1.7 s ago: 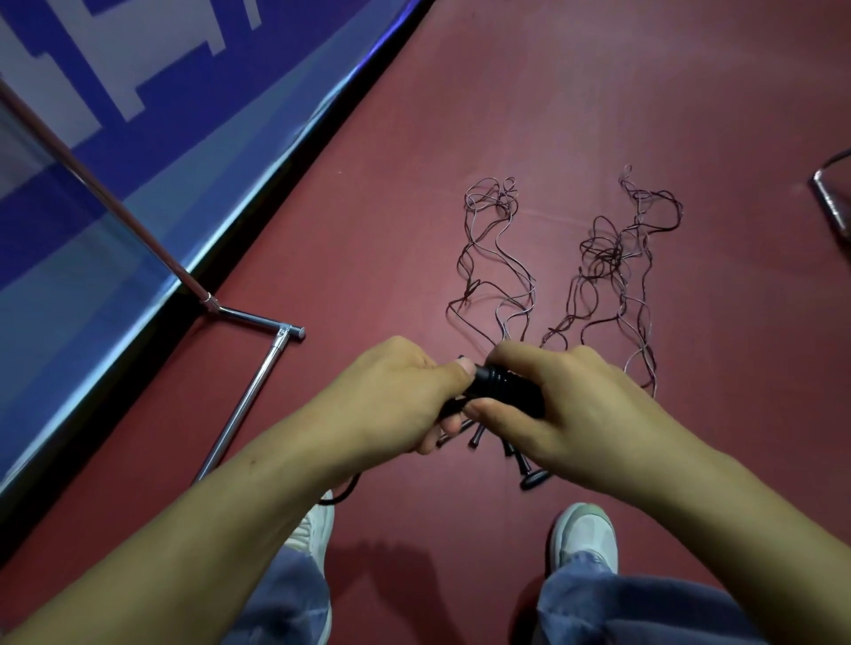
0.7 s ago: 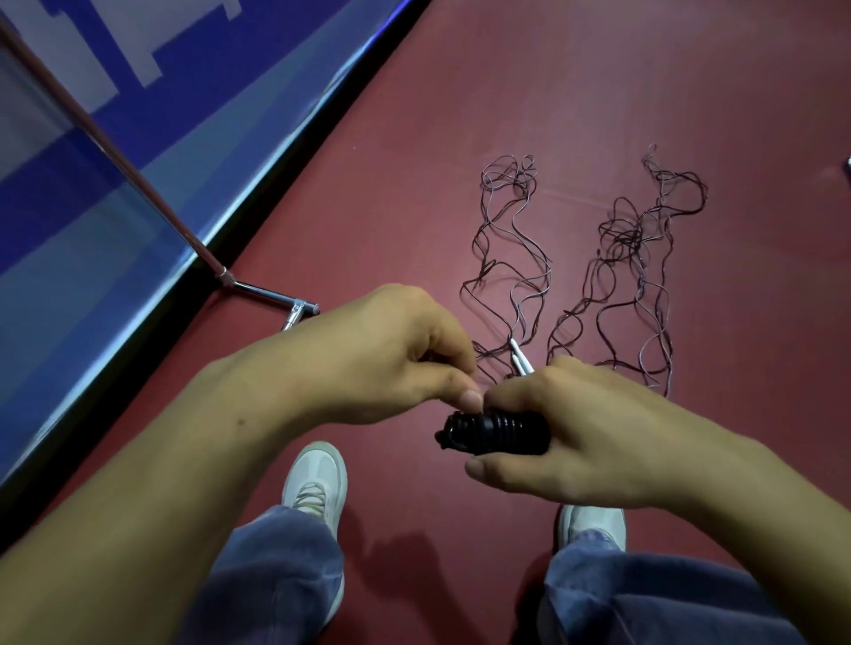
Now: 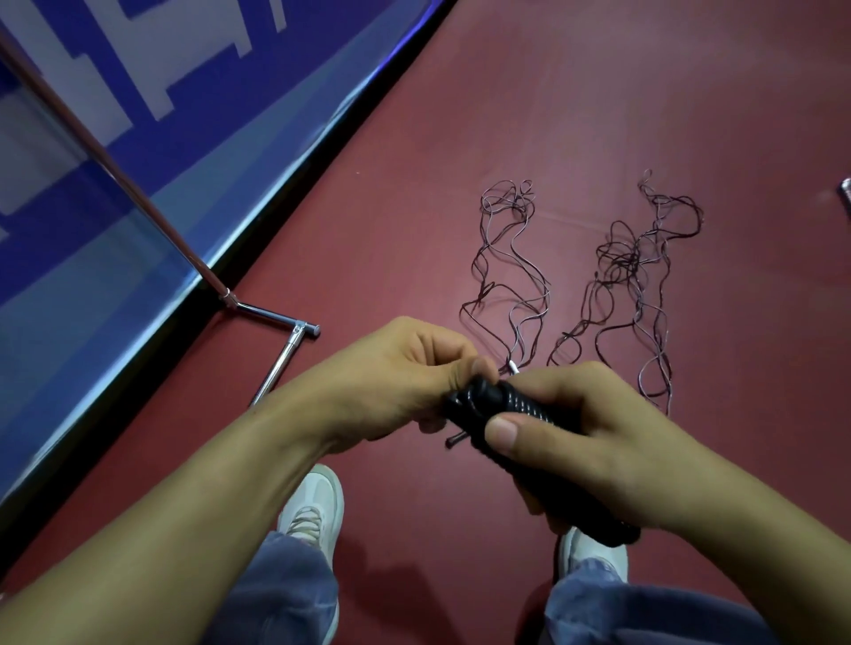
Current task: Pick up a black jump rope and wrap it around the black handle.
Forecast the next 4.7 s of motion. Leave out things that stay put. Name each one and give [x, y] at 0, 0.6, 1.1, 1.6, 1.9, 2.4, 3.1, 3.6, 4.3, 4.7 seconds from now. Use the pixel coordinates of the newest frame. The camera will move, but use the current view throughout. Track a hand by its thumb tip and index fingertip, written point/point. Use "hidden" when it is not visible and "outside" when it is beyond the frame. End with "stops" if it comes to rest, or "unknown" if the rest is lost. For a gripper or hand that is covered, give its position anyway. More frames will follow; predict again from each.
black jump rope with thick handles: [539, 459] [556, 411] [534, 382] [519, 385] [508, 397] [502, 428] [530, 386] [561, 357] [563, 343] [544, 364]
left hand: [510, 357]/[483, 402] [503, 384]/[488, 407] [485, 374]/[479, 417] [485, 397]/[441, 436] [484, 352]/[480, 380] [501, 348]/[465, 371] [492, 341]/[478, 369] [486, 298]/[485, 320] [508, 337]/[514, 333] [524, 335]/[522, 330]
right hand: [487, 429]/[502, 451] [528, 345]/[519, 328] [487, 372]/[483, 369] [479, 392]/[507, 379] [466, 411]/[489, 383] [436, 467]/[484, 438] [487, 401]/[540, 383] [511, 375]/[556, 359] [528, 362]/[570, 333] [501, 375]/[557, 353]

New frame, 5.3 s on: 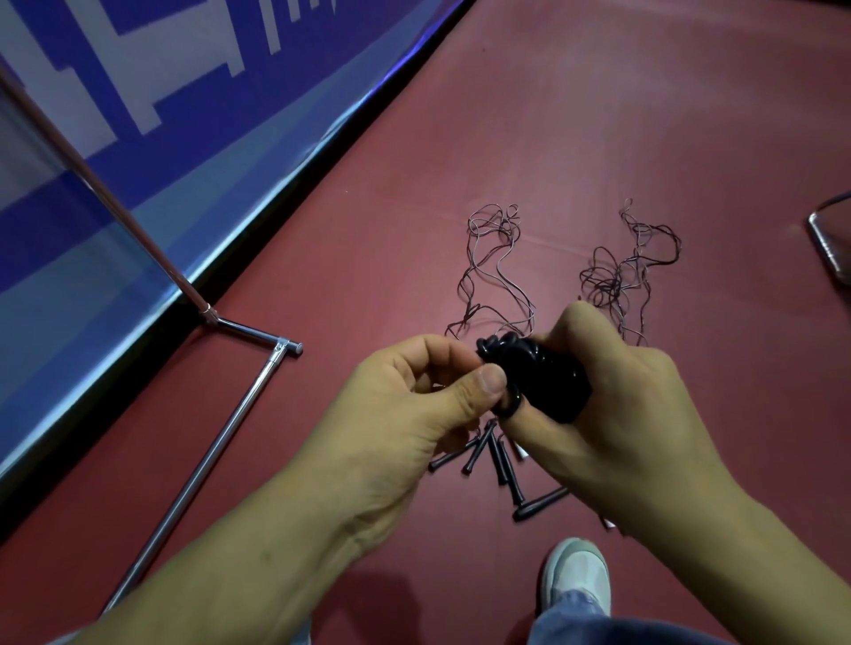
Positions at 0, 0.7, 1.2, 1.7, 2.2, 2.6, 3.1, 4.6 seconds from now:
black jump rope with thick handles: [545, 378] [535, 383] [531, 382] [565, 377] [562, 395] [536, 394] [506, 396] [551, 487]
left hand: [519, 386]/[498, 369] [528, 375]/[502, 365] [509, 365]/[497, 383] [521, 370]/[528, 326] [550, 389]/[499, 376] [504, 369]/[489, 355] [471, 362]/[478, 358] [497, 360]/[491, 382]
right hand: [494, 400]/[559, 367] [492, 396]/[548, 375] [482, 400]/[543, 377] [509, 390]/[558, 365] [503, 402]/[554, 383] [492, 412]/[545, 384] [466, 408]/[485, 362] [494, 384]/[457, 378]

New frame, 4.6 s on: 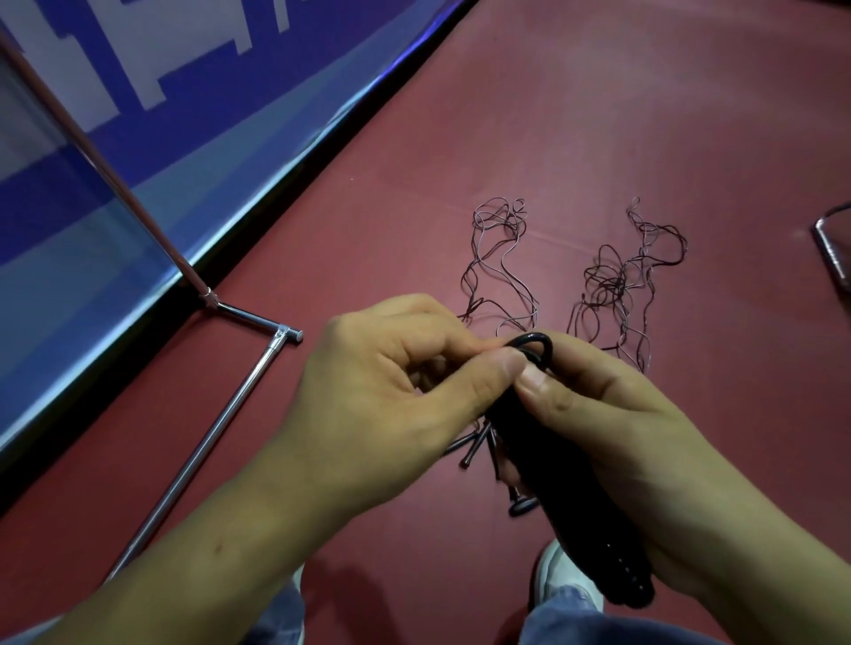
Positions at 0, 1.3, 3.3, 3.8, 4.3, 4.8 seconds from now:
black jump rope with thick handles: [569, 485] [544, 478] [582, 504] [599, 529] [612, 548] [607, 551]
left hand: [517, 352]/[509, 374] [480, 384]/[484, 368] [487, 393]/[485, 398] [493, 427]/[492, 432] [503, 433]/[515, 432] [518, 450]/[521, 438]
right hand: [513, 377]/[472, 370] [494, 372]/[466, 385] [510, 393]/[498, 413] [515, 429]/[503, 443] [526, 452]/[515, 442] [525, 445]/[511, 439]

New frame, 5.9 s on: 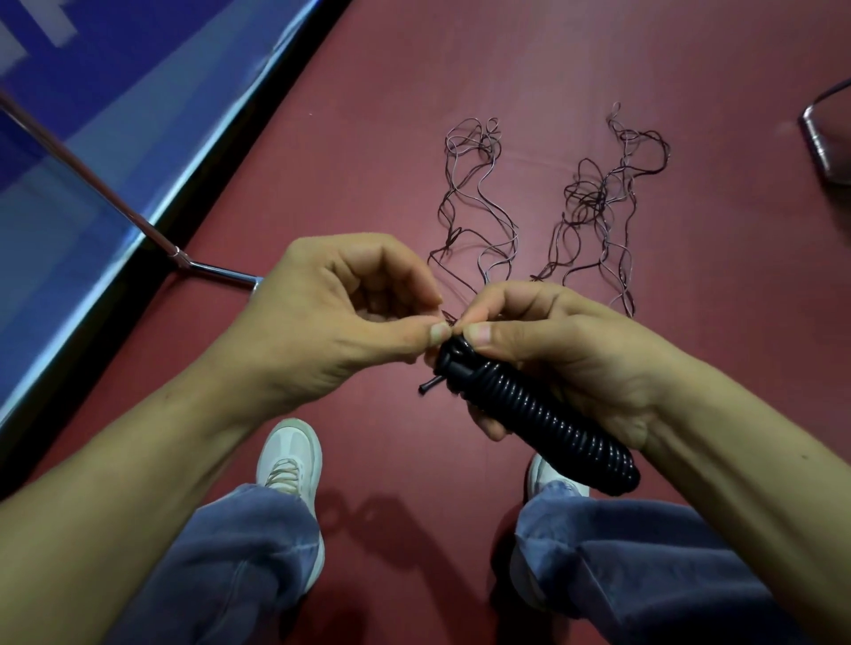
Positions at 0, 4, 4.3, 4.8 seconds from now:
black jump rope with thick handles: [539, 416] [544, 387] [558, 399] [538, 408]
left hand: [449, 336]/[437, 305] [474, 318]/[481, 306] [469, 336]/[481, 324] [461, 341]/[446, 315]
right hand: [463, 348]/[468, 347] [475, 312]/[495, 313] [481, 330]/[497, 327] [459, 344]/[490, 332]

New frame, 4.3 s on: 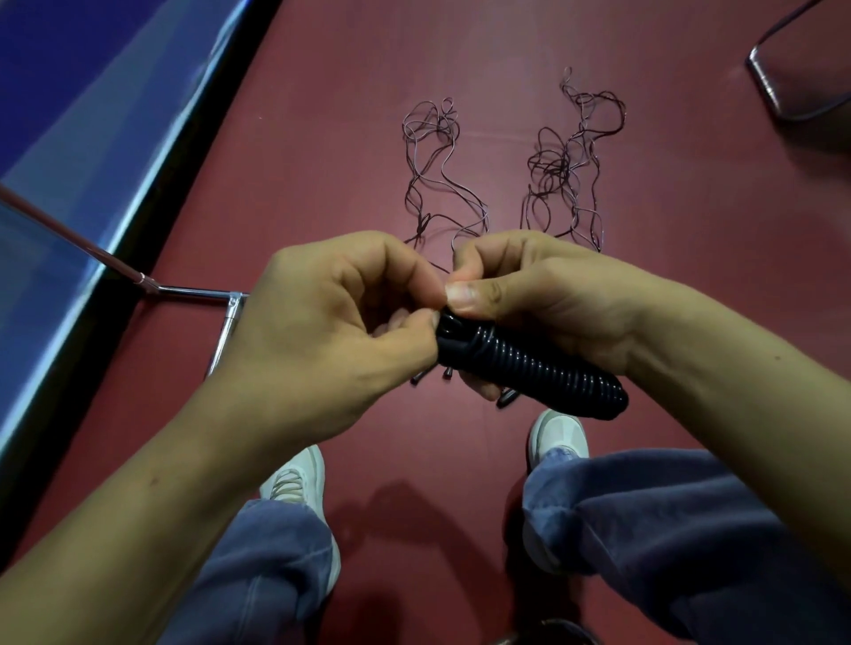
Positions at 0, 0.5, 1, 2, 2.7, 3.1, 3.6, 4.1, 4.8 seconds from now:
black jump rope with thick handles: [532, 368] [515, 381] [501, 353] [482, 337] [474, 341] [488, 336] [475, 348] [466, 372] [459, 361]
left hand: [438, 319]/[446, 305] [430, 326]/[411, 302] [422, 300]/[402, 274] [410, 260]/[404, 296] [402, 255]/[382, 290] [412, 244]/[402, 280] [381, 226]/[378, 268] [368, 215]/[364, 251] [357, 198]/[356, 233]
right hand: [446, 311]/[463, 306] [427, 329]/[458, 312] [422, 276]/[435, 288] [411, 254]/[384, 236] [399, 277]/[389, 305] [408, 241]/[412, 290] [370, 341]/[412, 319] [369, 313]/[431, 350] [347, 263]/[421, 322]

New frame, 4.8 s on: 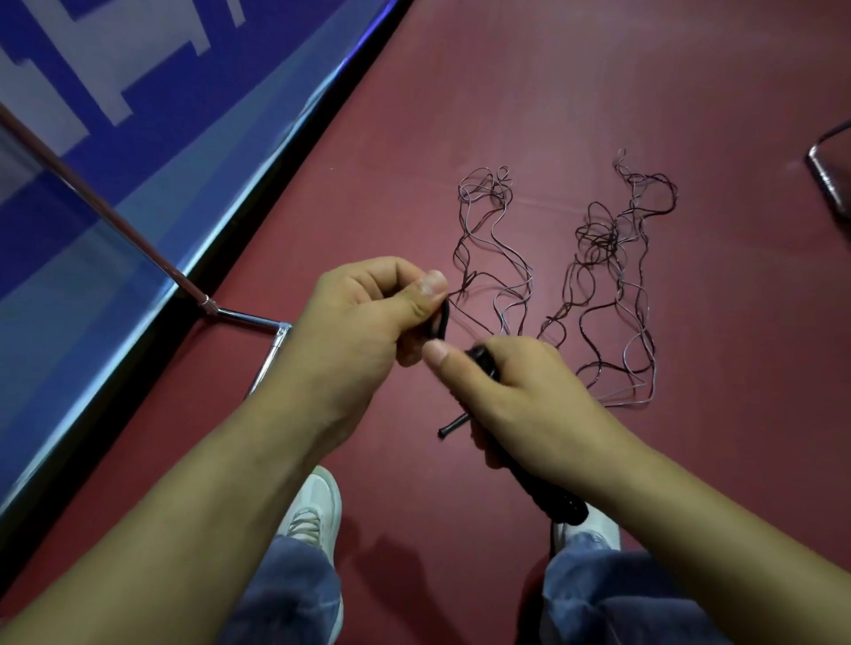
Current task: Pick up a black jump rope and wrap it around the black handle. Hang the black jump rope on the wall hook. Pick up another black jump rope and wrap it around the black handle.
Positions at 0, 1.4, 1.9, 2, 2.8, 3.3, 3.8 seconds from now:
black jump rope with slim handles: [464, 285] [464, 285] [464, 285] [464, 285] [464, 285] [464, 285] [525, 341]

